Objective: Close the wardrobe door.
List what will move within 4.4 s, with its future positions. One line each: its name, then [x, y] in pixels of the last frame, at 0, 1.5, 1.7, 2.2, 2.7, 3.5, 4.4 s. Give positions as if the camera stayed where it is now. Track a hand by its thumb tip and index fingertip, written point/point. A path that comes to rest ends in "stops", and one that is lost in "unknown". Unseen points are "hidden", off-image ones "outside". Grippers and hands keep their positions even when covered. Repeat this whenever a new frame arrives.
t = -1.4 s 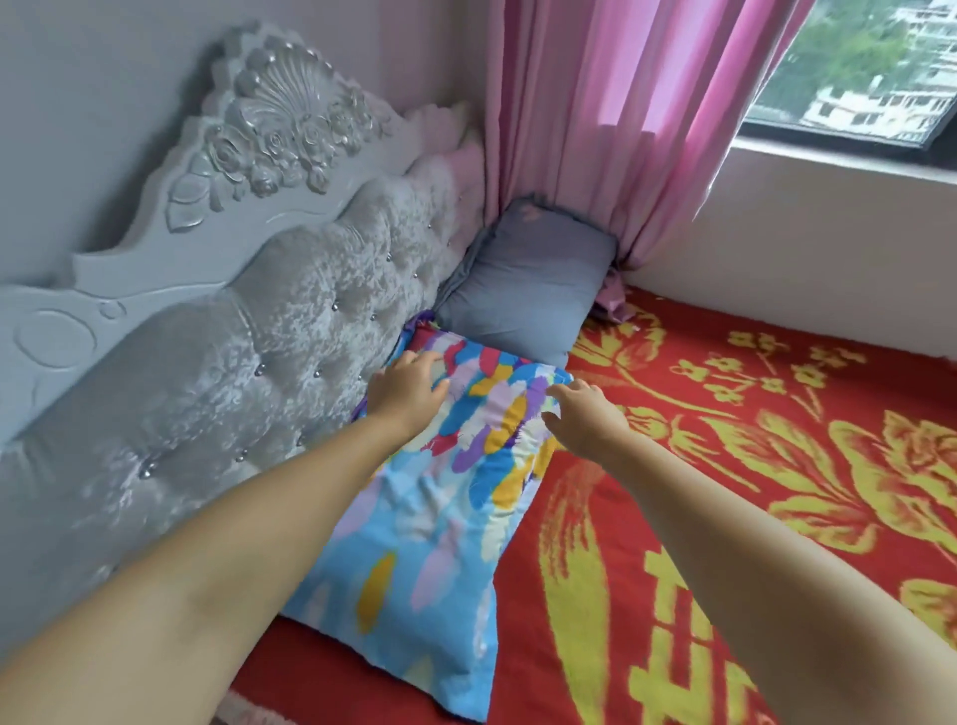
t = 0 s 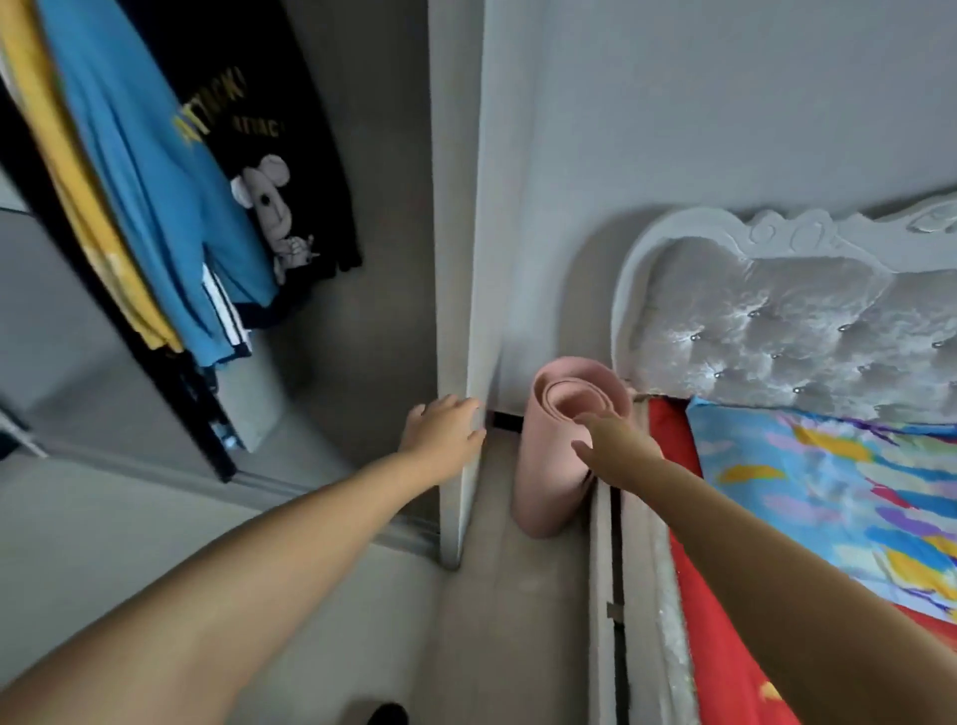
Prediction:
gray wood-grain sliding wardrobe door with white band: [63, 344] [63, 344] outside outside [36, 132] [232, 157] [308, 181]
left hand: [482, 425]/[479, 401] outside outside outside [22, 107]/[1, 34] [182, 165]/[143, 64] [293, 193]/[293, 96]
right hand: [575, 442]/[574, 418] outside/[11, 132] outside/[34, 125] [12, 147]/[61, 138] [126, 167]/[163, 158] [223, 137]/[212, 62] [343, 158]/[348, 78]

